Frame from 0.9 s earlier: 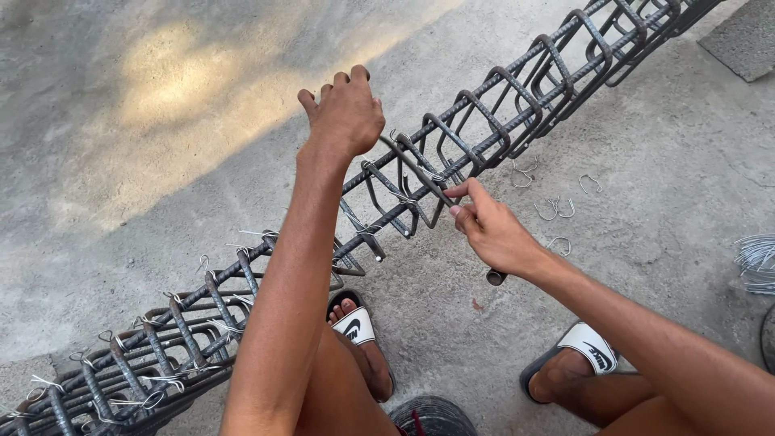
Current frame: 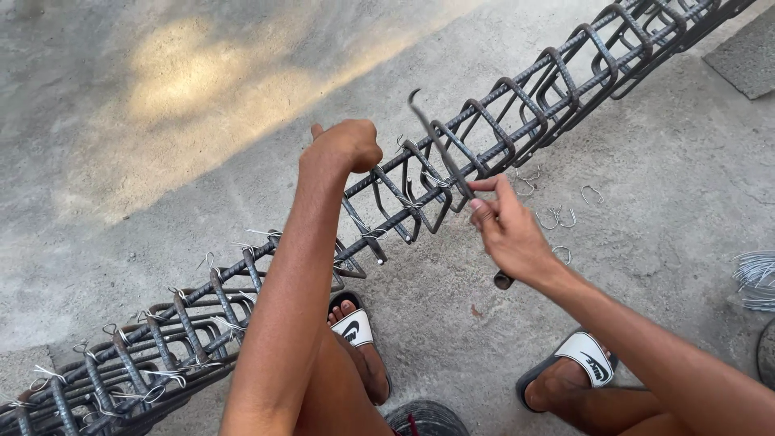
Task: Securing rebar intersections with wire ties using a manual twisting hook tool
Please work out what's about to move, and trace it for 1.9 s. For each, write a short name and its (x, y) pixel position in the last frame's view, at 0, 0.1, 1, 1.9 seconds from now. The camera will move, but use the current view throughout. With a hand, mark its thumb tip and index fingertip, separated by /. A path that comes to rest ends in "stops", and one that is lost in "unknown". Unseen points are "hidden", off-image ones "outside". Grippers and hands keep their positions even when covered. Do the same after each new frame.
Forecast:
metal twisting hook tool: (463, 185) (473, 179) (434, 224) (464, 250)
left hand: (364, 156)/(363, 159) (363, 157)/(363, 162) (349, 182)/(359, 172) (351, 185)/(358, 188)
right hand: (476, 203)/(468, 188) (485, 198)/(477, 183) (446, 235)/(436, 222) (475, 259)/(464, 243)

